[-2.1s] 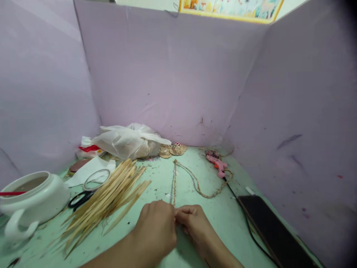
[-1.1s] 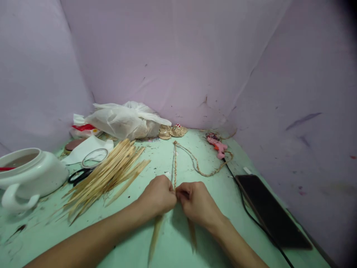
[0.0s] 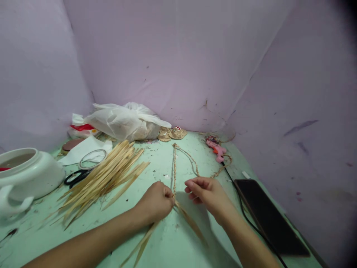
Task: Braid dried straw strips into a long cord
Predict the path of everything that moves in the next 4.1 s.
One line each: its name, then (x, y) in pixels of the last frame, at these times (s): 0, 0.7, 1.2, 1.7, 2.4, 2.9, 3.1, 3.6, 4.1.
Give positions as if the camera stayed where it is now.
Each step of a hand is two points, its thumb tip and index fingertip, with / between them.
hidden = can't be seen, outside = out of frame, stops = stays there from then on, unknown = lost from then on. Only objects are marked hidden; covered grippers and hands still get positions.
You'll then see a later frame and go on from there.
braided straw cord: (175, 171) (171, 165) (169, 166) (174, 166) (174, 172) (174, 174) (175, 171) (176, 171) (176, 176)
left hand: (171, 202)/(166, 206) (163, 198)/(163, 201) (166, 192)/(162, 197) (172, 196)/(168, 202) (166, 202)/(164, 209) (176, 213)/(174, 216) (178, 200)/(179, 205) (170, 201)/(167, 205) (174, 205)/(167, 208)
right hand: (183, 185)/(183, 192) (167, 176)/(169, 178) (180, 144)/(181, 149) (173, 192)/(170, 192) (175, 202)/(174, 206) (175, 203)/(175, 205) (173, 200)/(176, 205) (182, 206)/(179, 205) (176, 224)/(168, 217)

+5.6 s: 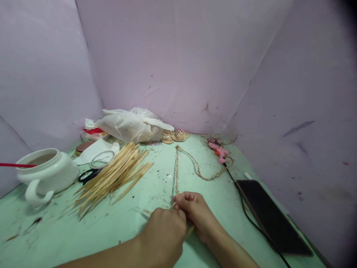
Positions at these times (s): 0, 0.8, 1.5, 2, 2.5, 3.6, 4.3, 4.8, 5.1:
left hand: (178, 231)/(181, 217) (172, 204)/(171, 207) (175, 206)/(175, 209) (174, 204)/(170, 210) unknown
right hand: (175, 198)/(177, 202) (184, 206)/(181, 209) (177, 211)/(178, 213) (176, 203)/(179, 210) (175, 201)/(171, 205) (179, 232)/(175, 223) (173, 202)/(176, 209) (174, 206)/(176, 210) (173, 204)/(173, 208)

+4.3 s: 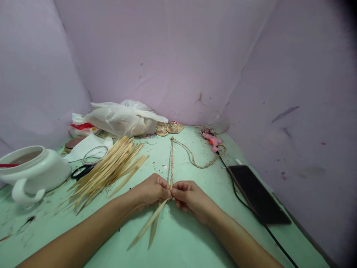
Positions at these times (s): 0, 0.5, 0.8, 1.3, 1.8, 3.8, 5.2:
left hand: (171, 196)/(165, 197) (162, 198)/(162, 204) (169, 221)/(175, 218) (173, 190)/(175, 191) (166, 197)/(164, 202) (172, 226)/(175, 218) (168, 201)/(165, 203)
right hand: (169, 191)/(172, 196) (170, 194)/(172, 198) (169, 192)/(170, 196) (168, 192)/(172, 197) (179, 197)/(174, 200) (168, 196)/(169, 200) (176, 221)/(172, 217)

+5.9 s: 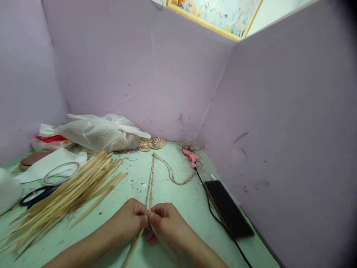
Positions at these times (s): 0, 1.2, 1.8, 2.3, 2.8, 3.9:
right hand: (148, 214)/(146, 220) (142, 220)/(140, 223) (149, 226)/(147, 234) (149, 265)/(143, 253) (148, 214)/(150, 225) (143, 224)/(146, 229)

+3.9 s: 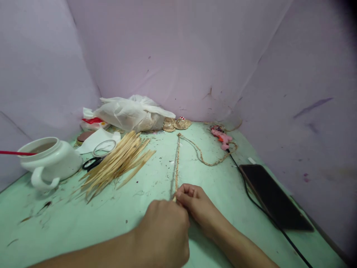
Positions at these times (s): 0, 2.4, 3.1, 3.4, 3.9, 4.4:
single dried straw strip: (137, 169) hidden (140, 160) (143, 156) (146, 137) (203, 210)
left hand: (187, 222)/(182, 222) (175, 203)/(178, 204) (172, 202)/(177, 205) (174, 204)/(176, 207) stops

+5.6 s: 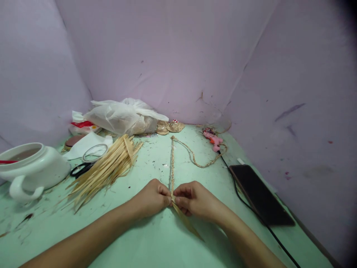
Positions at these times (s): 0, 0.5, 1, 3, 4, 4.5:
single dried straw strip: (187, 206) (187, 205) (186, 209) (170, 237) (151, 243) (141, 247)
left hand: (169, 203)/(166, 207) (170, 202)/(166, 207) (170, 202)/(165, 206) (171, 205)/(165, 210) (176, 202)/(172, 213) (170, 200)/(164, 207)
right hand: (176, 201)/(174, 204) (181, 199)/(175, 201) (180, 201)/(178, 199) (177, 208)/(174, 217) (172, 202)/(169, 202) (175, 204)/(176, 206)

